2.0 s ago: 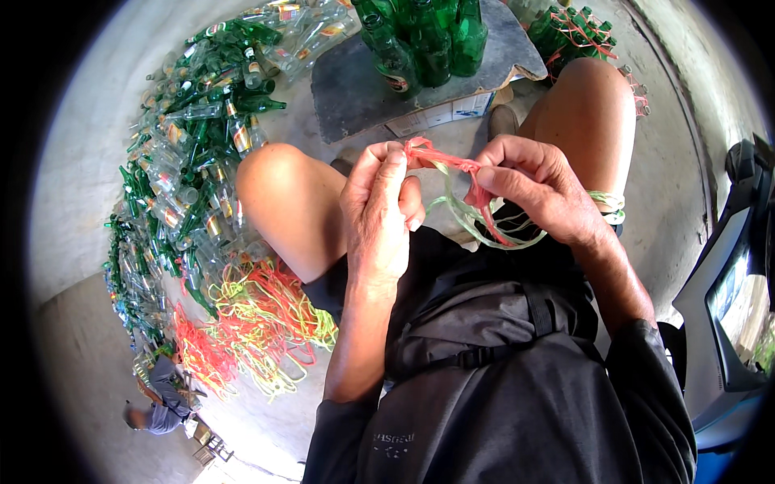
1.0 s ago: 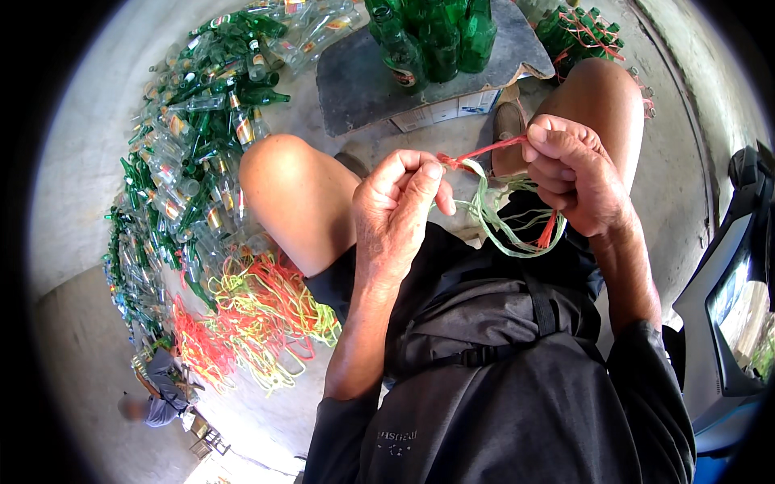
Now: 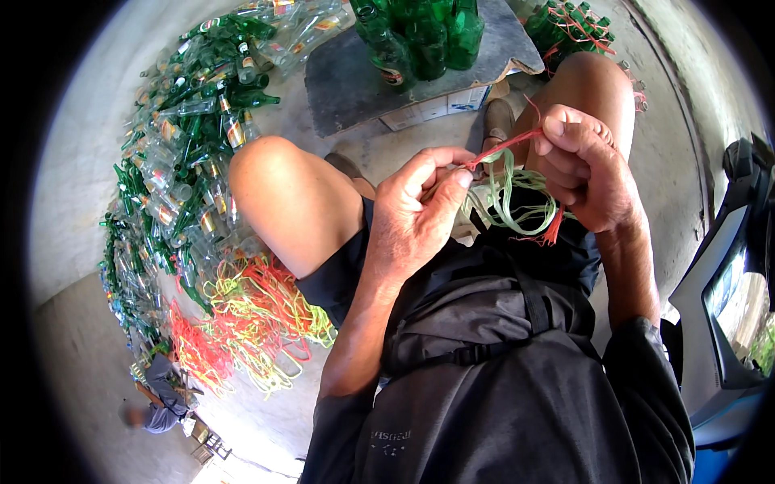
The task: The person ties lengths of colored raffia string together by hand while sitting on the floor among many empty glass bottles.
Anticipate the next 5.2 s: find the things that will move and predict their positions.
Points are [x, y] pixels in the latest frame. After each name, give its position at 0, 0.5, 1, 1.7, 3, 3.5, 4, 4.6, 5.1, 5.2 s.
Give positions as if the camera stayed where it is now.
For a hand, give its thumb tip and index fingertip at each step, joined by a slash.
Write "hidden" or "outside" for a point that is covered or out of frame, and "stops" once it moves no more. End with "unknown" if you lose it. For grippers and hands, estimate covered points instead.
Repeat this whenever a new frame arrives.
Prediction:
red and pale green raffia string: [501, 169] [497, 152] [507, 141] [442, 122] [450, 158] [462, 169] [454, 177] [455, 159] [492, 128] [496, 123]
left hand: [469, 177]/[471, 159] [423, 172]/[425, 168] [370, 179]/[373, 175] [246, 185]/[251, 166] [247, 178]/[261, 158] [263, 171]/[283, 133] [275, 186]/[296, 152] [279, 190]/[290, 171] [303, 188]/[309, 175] [306, 190]/[311, 179]
right hand: [554, 121]/[549, 146] [582, 112]/[580, 134] [608, 113]/[608, 136] [668, 110]/[667, 127] [694, 127]/[687, 155] [607, 182]/[606, 193] [496, 168]/[482, 152] [523, 141]/[519, 140] [616, 90]/[596, 112] [634, 84]/[612, 106]

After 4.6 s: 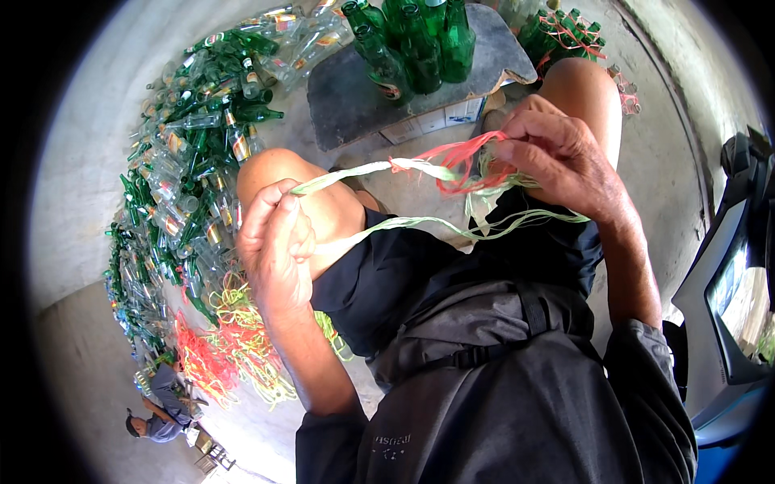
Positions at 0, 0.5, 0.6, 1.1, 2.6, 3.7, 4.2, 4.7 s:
red and pale green raffia string: [446, 167] [477, 136] [480, 131] [533, 148] [546, 181] [508, 198] [508, 189] [503, 186]
left hand: [284, 200]/[294, 182] [306, 198]/[311, 186] [309, 200]/[314, 190] [376, 203]/[385, 185] [519, 195]/[523, 202] [486, 169]/[486, 165] [496, 181]/[500, 173] [493, 175]/[495, 176]
right hand: [509, 147]/[507, 147] [592, 91]/[574, 114] [610, 83]/[590, 107] [628, 89]/[610, 111] [587, 128]/[563, 147] [538, 209]/[521, 199] [509, 197]/[512, 199] [515, 205]/[514, 202]

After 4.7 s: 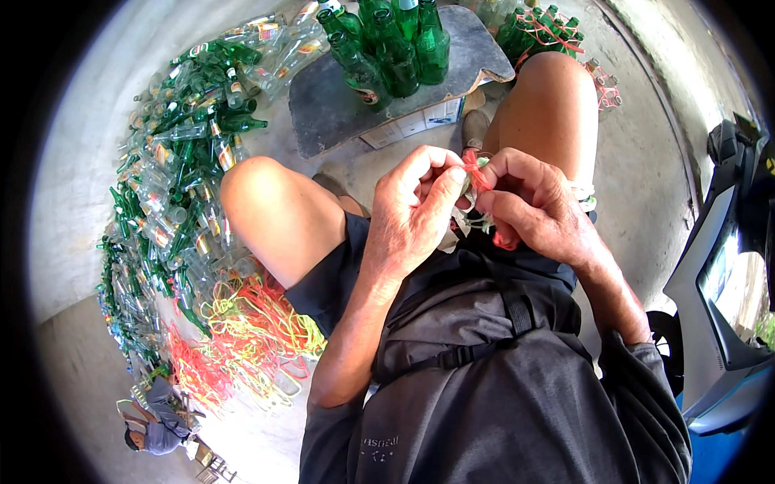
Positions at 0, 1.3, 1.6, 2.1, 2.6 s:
red and pale green raffia string: [475, 181] [490, 191] [501, 185] [508, 186] [497, 196]
right hand: [488, 199]/[487, 197] [522, 180]/[520, 183] [544, 151]/[540, 160] [545, 155]/[540, 157] [508, 178]/[511, 151]

